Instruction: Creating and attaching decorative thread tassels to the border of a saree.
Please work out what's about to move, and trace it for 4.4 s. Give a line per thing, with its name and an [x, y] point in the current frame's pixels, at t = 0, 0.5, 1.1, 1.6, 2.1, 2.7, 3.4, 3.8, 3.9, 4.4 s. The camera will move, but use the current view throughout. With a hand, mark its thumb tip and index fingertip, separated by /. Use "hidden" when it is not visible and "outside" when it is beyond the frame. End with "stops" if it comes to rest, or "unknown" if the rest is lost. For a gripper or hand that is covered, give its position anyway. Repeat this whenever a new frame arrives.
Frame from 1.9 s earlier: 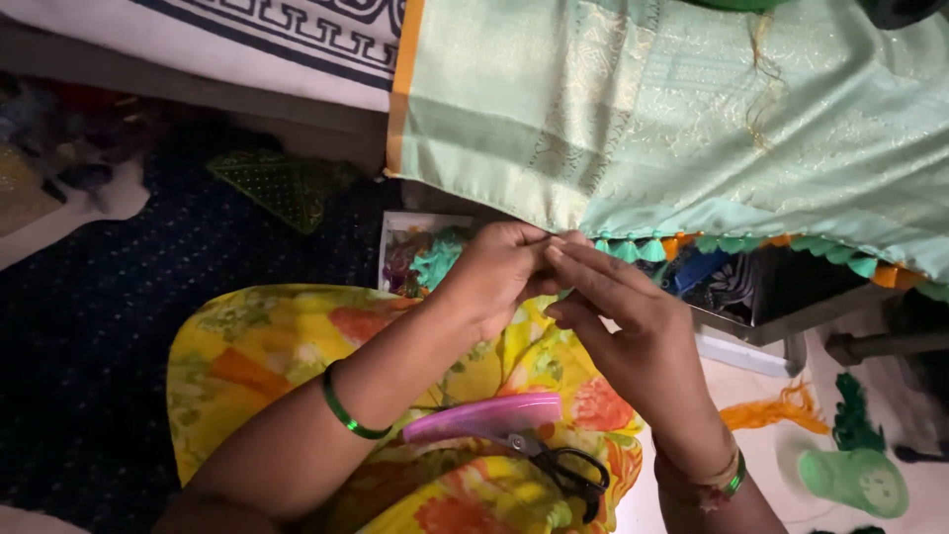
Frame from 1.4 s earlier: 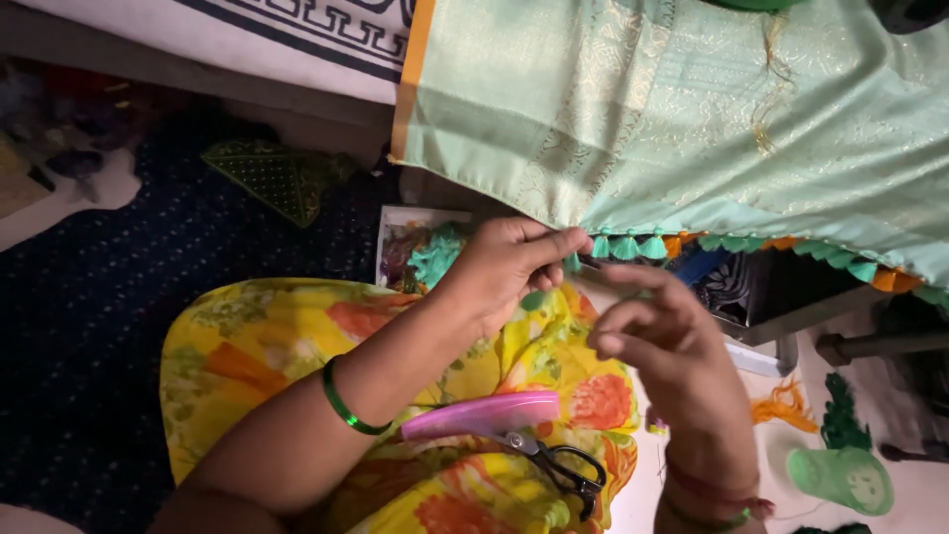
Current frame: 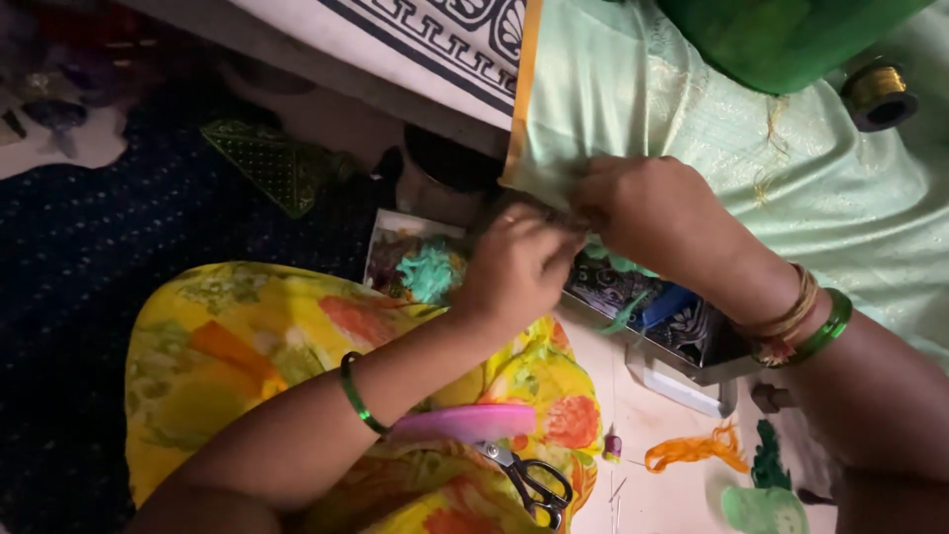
mint green saree: [727, 156] [715, 171] [726, 174] [729, 180] [719, 177] [735, 181] [712, 181] [700, 181] [699, 182] [691, 182]
green silk thread bundle: [556, 299] [550, 297] [553, 275] [558, 291] [562, 305] [559, 298] [555, 290] [564, 307] [578, 317] [577, 290]
left hand: [572, 250]/[575, 243] [577, 273]/[581, 264] [581, 268]/[583, 263] [575, 260]/[585, 257] [585, 277]/[588, 269] [571, 261]/[578, 254] [588, 292]/[580, 282] [577, 266]/[569, 285] [593, 282]/[577, 295] [574, 290]/[565, 285]
right hand: [588, 222]/[578, 208] [617, 281]/[618, 263] [618, 251]/[598, 236] [612, 233]/[606, 224] [634, 284]/[629, 272] [608, 238]/[593, 235] [611, 285]/[605, 286] [605, 287]/[601, 290] [606, 288]/[601, 292] [595, 293]/[597, 294]

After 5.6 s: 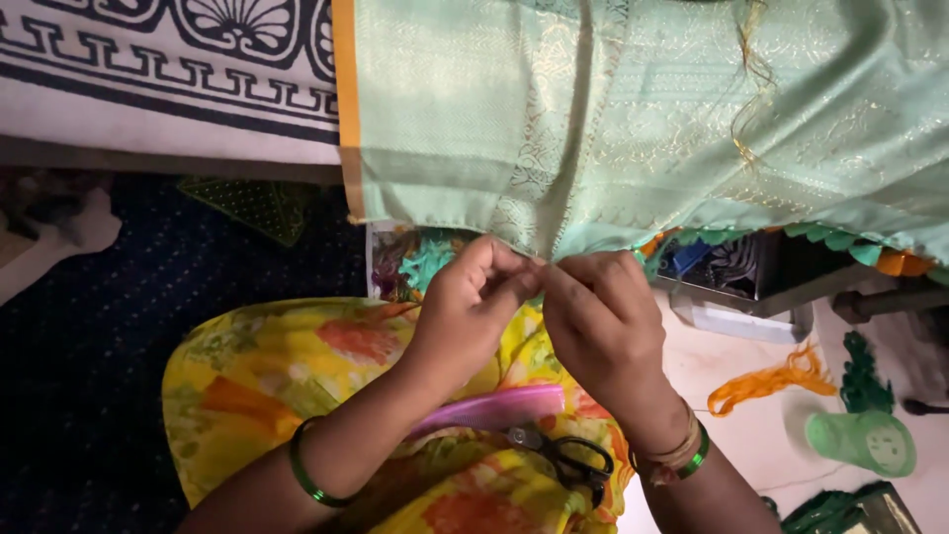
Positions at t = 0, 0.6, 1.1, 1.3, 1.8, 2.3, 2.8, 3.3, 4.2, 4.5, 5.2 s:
mint green saree: [647, 126] [650, 125] [647, 127] [652, 123] [653, 116] [670, 112] [658, 121] [653, 110] [657, 116] [657, 119] [641, 124]
green silk thread bundle: hidden [535, 303] [541, 310] [543, 313] [549, 275] [545, 289] [552, 297] [544, 281] [536, 301] [522, 264] [539, 297]
left hand: [533, 277]/[526, 277] [534, 275]/[524, 276] [540, 286]/[535, 284] [537, 296]/[536, 292] [558, 310]/[555, 294] [530, 272]/[565, 236] [539, 249]/[532, 249] [546, 259]/[546, 261] [526, 272]/[523, 263] [552, 275]/[538, 270] [523, 255]/[518, 257]
right hand: [555, 282]/[544, 264] [552, 278]/[546, 264] [562, 303]/[561, 277] [578, 278]/[578, 275] [566, 292]/[567, 290] [589, 282]/[591, 273] [600, 292]/[570, 271] [582, 291]/[578, 274] [562, 273]/[548, 250] [582, 277]/[569, 259] [582, 272]/[596, 283]

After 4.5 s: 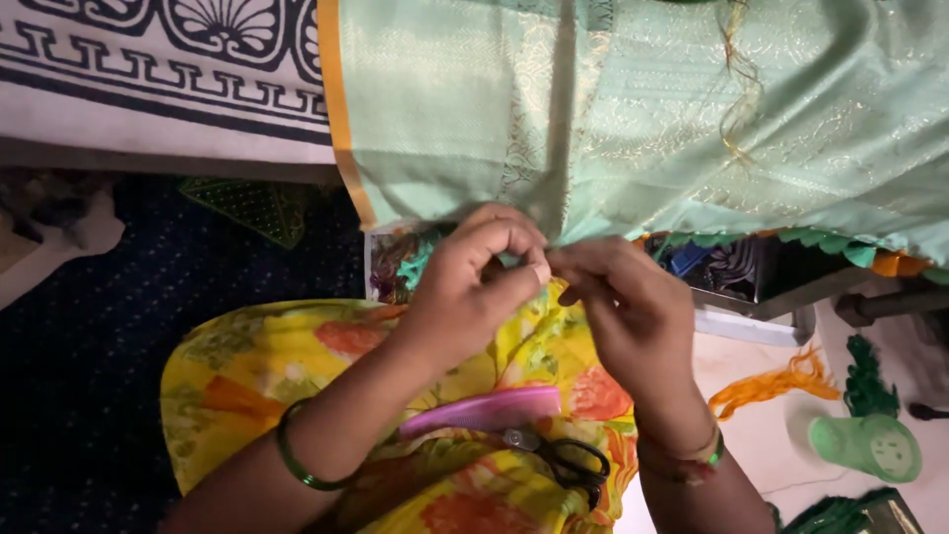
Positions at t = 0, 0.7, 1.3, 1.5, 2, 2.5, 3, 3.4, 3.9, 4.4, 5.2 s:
mint green saree: [641, 122] [633, 129] [619, 139] [641, 159] [699, 149] [683, 156] [679, 149] [667, 143] [663, 128] [624, 145] [624, 145]
green silk thread bundle: [513, 264] [532, 297] [524, 275] [523, 305] [553, 265] [517, 316] [516, 289] [531, 289] [527, 297] [524, 293] [468, 311]
black-handled scissors: [544, 449] [544, 449] [544, 449] [521, 455] [597, 486] [640, 399] [650, 395] [691, 358] [641, 300] [619, 295] [515, 455]
left hand: [542, 274]/[529, 269] [514, 255]/[510, 258] [518, 291]/[509, 290] [518, 282]/[515, 281] [549, 273]/[544, 274] [525, 264]/[514, 269] [525, 251]/[518, 227] [549, 249]/[559, 254] [539, 262]/[549, 264] [536, 261]/[548, 264] [465, 264]/[486, 269]
right hand: [571, 277]/[559, 259] [573, 272]/[587, 282] [538, 363]/[527, 354] [560, 471]/[543, 445] [625, 532]/[613, 492] [669, 474]/[675, 465] [654, 459]/[678, 451] [694, 435]/[732, 421] [646, 370]/[695, 317] [635, 358]/[680, 312] [542, 436]/[535, 415]

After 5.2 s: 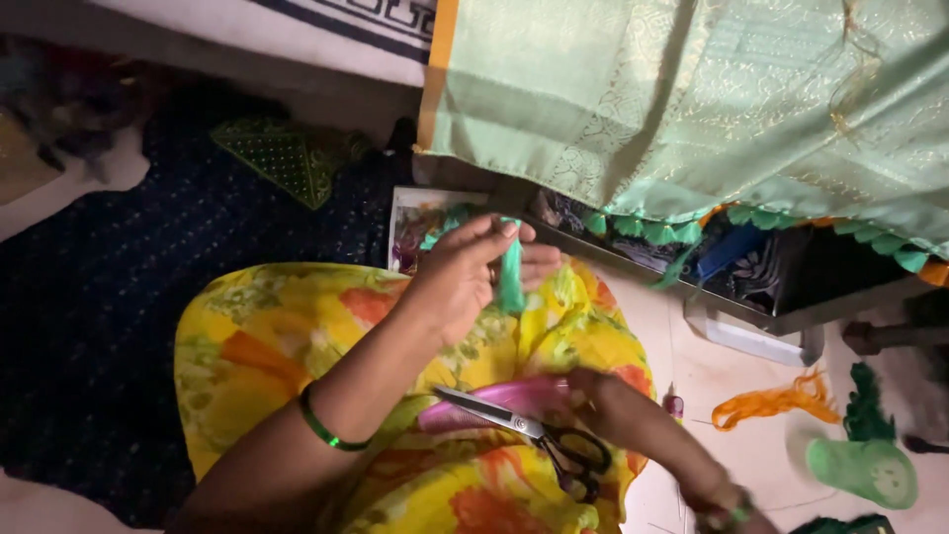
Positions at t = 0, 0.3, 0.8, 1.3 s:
green silk thread bundle: [510, 270] [498, 272] [489, 271] [553, 299]
left hand: [508, 227]/[527, 234] [486, 217]/[506, 226] [434, 286]/[426, 282] [430, 317]/[432, 312]
right hand: [557, 414]/[551, 393] [517, 330]/[508, 322] [553, 320]/[549, 297] [658, 304]/[647, 309]

